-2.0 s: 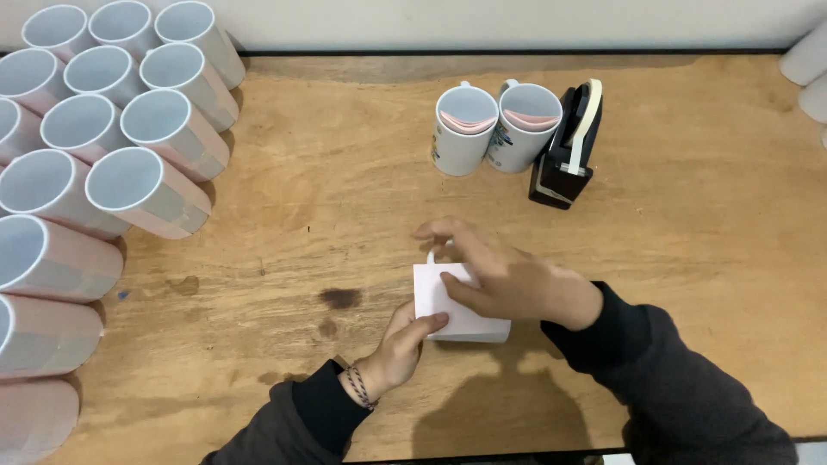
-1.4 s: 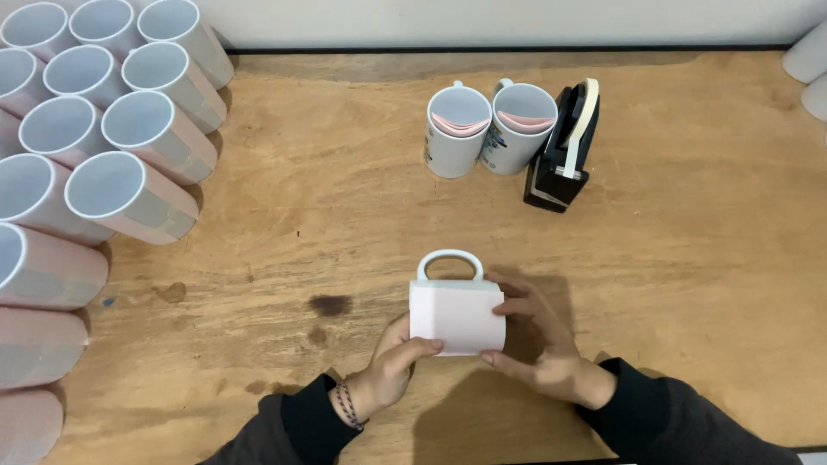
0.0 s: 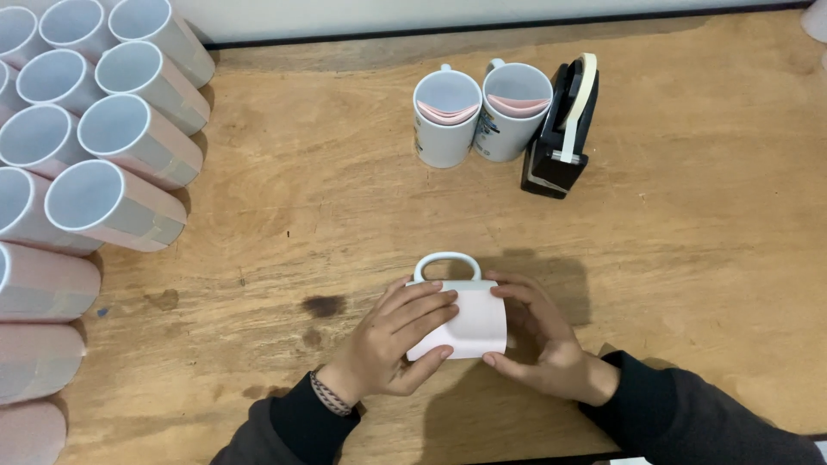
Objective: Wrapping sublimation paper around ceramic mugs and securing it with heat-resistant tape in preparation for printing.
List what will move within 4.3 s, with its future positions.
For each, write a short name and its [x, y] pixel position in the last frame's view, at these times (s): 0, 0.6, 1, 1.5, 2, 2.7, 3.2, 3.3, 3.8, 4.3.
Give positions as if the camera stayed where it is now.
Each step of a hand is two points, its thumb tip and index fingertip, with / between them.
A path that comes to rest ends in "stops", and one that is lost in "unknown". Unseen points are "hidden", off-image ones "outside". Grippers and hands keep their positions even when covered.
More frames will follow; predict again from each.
left hand: [449, 348]/[457, 311] [455, 357]/[456, 321] [457, 358]/[458, 321] stops
right hand: [486, 353]/[492, 296] [485, 362]/[491, 302] [487, 363]/[493, 302] [486, 362]/[493, 302] [487, 364]/[493, 304] [487, 364]/[493, 303] [503, 359]/[496, 296] [518, 349]/[499, 283] [498, 358]/[497, 302] [498, 362]/[498, 303]

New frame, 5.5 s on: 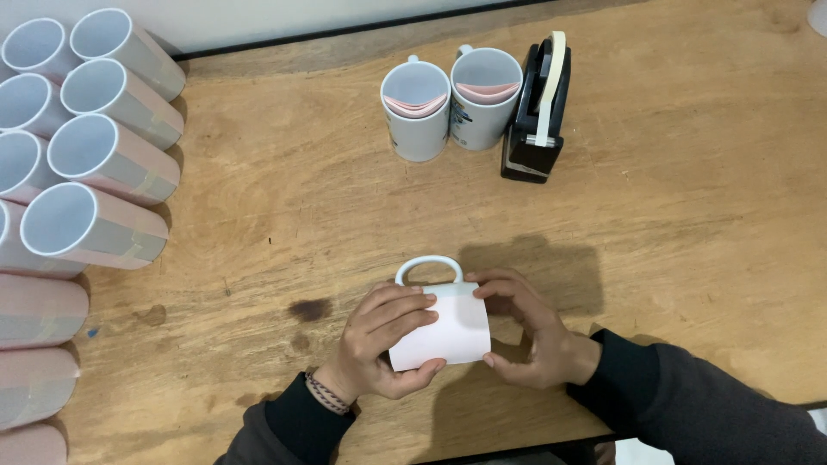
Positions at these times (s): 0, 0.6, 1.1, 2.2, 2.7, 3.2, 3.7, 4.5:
small piece of tape: hidden hidden hidden [540, 162] [450, 298] [439, 291] [439, 292] [459, 295]
right hand: [482, 356]/[474, 297] [551, 232]/[549, 201] [550, 126]/[546, 137] [542, 154]/[543, 166] [451, 292]/[453, 296] [442, 295]/[447, 294] [440, 301]/[441, 297] [475, 368]/[480, 287]

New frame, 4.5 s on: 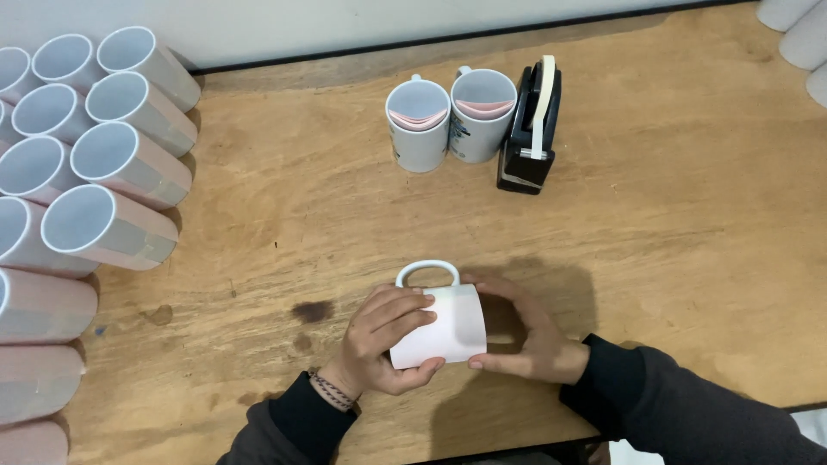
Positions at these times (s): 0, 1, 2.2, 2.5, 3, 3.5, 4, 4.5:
white ceramic mug: [438, 324] [428, 318] [395, 341] [397, 339] [397, 323] stops
pale pink sublimation paper: [439, 329] [428, 330] [395, 355] [397, 353] [397, 330] stops
small piece of tape: [456, 293] [437, 289] [411, 313] [411, 312] [410, 279] [410, 277] [408, 279] [410, 284]
left hand: [443, 355]/[432, 319] [394, 340]/[410, 314] [383, 393]/[372, 326] [386, 392]/[373, 336] [386, 377]/[371, 307] stops
right hand: [471, 364]/[476, 287] [467, 377]/[477, 308] [459, 426]/[458, 325] [463, 412]/[462, 319] [455, 380]/[454, 286] stops

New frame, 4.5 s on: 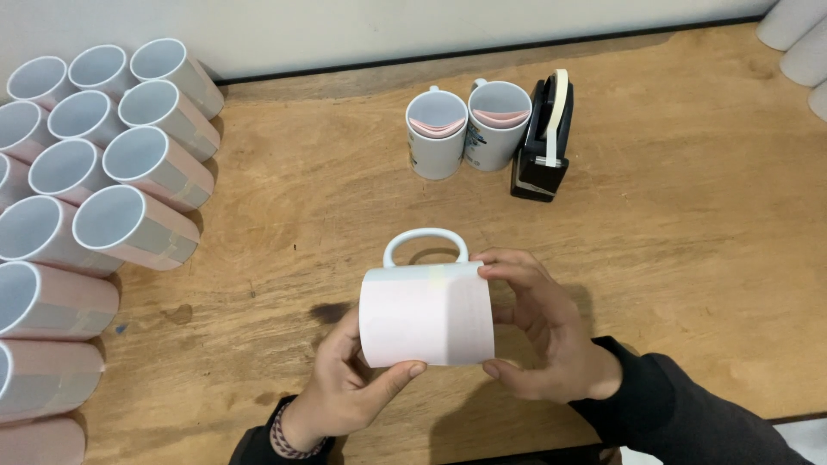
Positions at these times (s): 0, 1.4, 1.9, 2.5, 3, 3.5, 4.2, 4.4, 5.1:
white ceramic mug: [426, 313] [434, 322] [413, 297] [402, 291] [402, 288] [396, 290] [393, 295] [400, 295] [409, 306]
pale pink sublimation paper: [426, 322] [435, 337] [413, 304] [402, 293] [402, 289] [396, 290] [393, 293] [400, 295] [412, 311]
small piece of tape: [438, 276] [446, 294] [417, 255] [405, 245] [401, 243] [392, 247] [386, 250] [391, 251] [411, 270]
small piece of tape: hidden hidden hidden hidden [546, 178] [552, 178] [550, 210] [547, 228] [446, 337]
left hand: [418, 366]/[404, 298] [421, 375]/[411, 347] [404, 355]/[390, 292] [395, 343]/[375, 276] [395, 339]/[376, 274] [391, 337]/[374, 286] [397, 341]/[377, 288] [394, 348]/[375, 274] [412, 362]/[389, 295]
right hand: [484, 365]/[482, 277] [487, 375]/[492, 297] [564, 191]/[567, 157] [555, 152]/[558, 152] [545, 173]/[548, 179] [551, 178]/[551, 184] [553, 216]/[558, 215] [547, 237]/[547, 224] [450, 350]/[501, 294]

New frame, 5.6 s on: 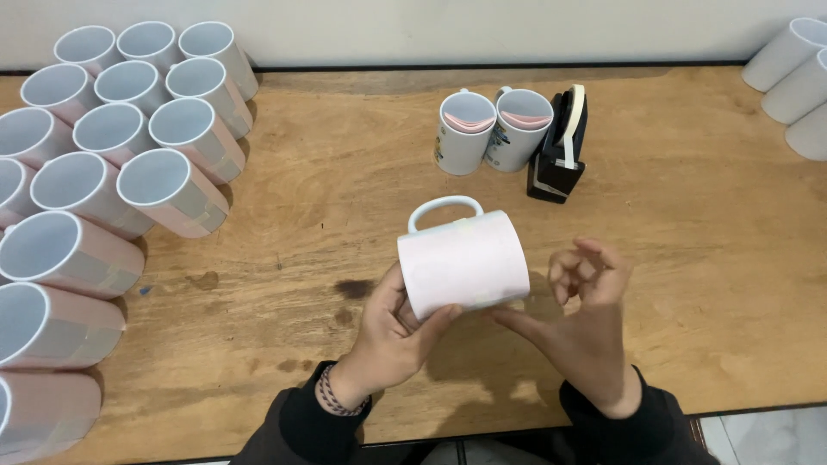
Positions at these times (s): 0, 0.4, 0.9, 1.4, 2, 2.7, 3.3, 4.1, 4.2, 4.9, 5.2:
white ceramic mug: [463, 265] [474, 278] [477, 243] [532, 147] [528, 166] [543, 181] [510, 212] [519, 231] [521, 232] [505, 222] [502, 225]
pale pink sublimation paper: [463, 265] [474, 278] [478, 263] [524, 172] [522, 203] [540, 212] [510, 247] [519, 278] [521, 278] [504, 264] [497, 270]
small piece of tape: [465, 222] [478, 237] [523, 262] [566, 188] hidden hidden [556, 252] [569, 279] [569, 280] [548, 269] [543, 277]
small piece of tape: [481, 301] [483, 315] [479, 250] [475, 174] [479, 208] [496, 222] [467, 257] [471, 283] [474, 286] [454, 268] [450, 267]
left hand: [455, 311]/[438, 247] [463, 327]/[456, 258] [425, 270]/[490, 228] [508, 236]/[488, 82] [507, 237]/[496, 126] [513, 271]/[506, 131] [459, 194]/[456, 178] [466, 229]/[459, 205] [463, 222]/[462, 208] [449, 194]/[451, 183] [442, 200]/[447, 189]
right hand: [493, 313]/[575, 245] [510, 289]/[596, 195] [525, 184]/[508, 186] [599, 105]/[583, 102] [583, 125]/[570, 120] [647, 94]/[541, 86] [628, 139]/[580, 181] [589, 215]/[582, 196] [590, 209]/[579, 193] [567, 201]/[570, 191] [562, 211]/[579, 200]

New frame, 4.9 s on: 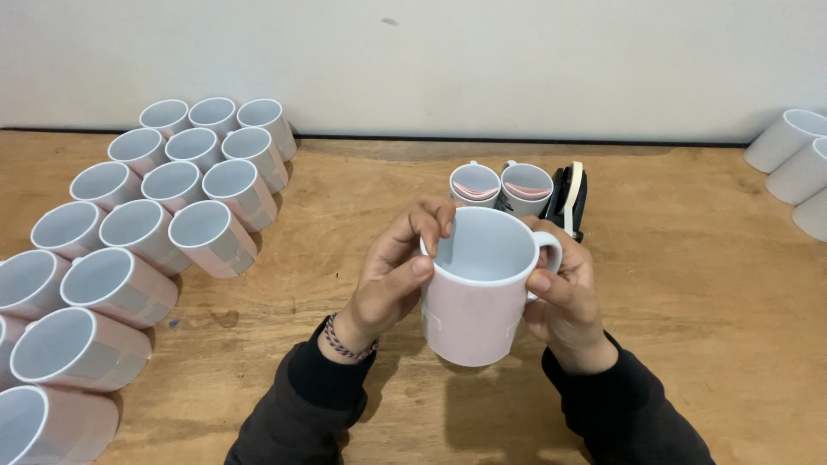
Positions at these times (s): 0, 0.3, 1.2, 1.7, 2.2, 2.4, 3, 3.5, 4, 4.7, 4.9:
white ceramic mug: [478, 285] [476, 288] [517, 260] [513, 242] [511, 242] [514, 245] [519, 236] [528, 241] [543, 233] [552, 208] [549, 206]
pale pink sublimation paper: [476, 322] [470, 327] [523, 261] [517, 240] [510, 231] [514, 242] [519, 237] [518, 253] [527, 245] [521, 221] [522, 216]
small piece of tape: [513, 329] [509, 336] hidden hidden [559, 246] [562, 262] [565, 257] [554, 281] [558, 281] [535, 262] [535, 256]
small piece of tape: [433, 322] [430, 321] [480, 272] [470, 251] [462, 240] [464, 251] [467, 242] [467, 245] [479, 230] hidden hidden
left hand: [427, 260]/[433, 250] [421, 265]/[430, 255] [497, 339]/[482, 207] [488, 313]/[457, 182] [477, 295]/[452, 178] [475, 315]/[450, 180] [509, 327]/[468, 190] [522, 331]/[464, 190] [504, 296]/[450, 213] [490, 278]/[489, 271] [485, 276]/[488, 268]
right hand: [532, 271]/[539, 262] [530, 279]/[550, 270] [569, 209]/[536, 198] [572, 223]/[557, 222] [558, 270]/[573, 252] [557, 293]/[580, 259] [555, 300]/[593, 244] [648, 223]/[587, 217] [654, 232]/[600, 219] [648, 256]/[614, 250] [649, 250]/[610, 229]

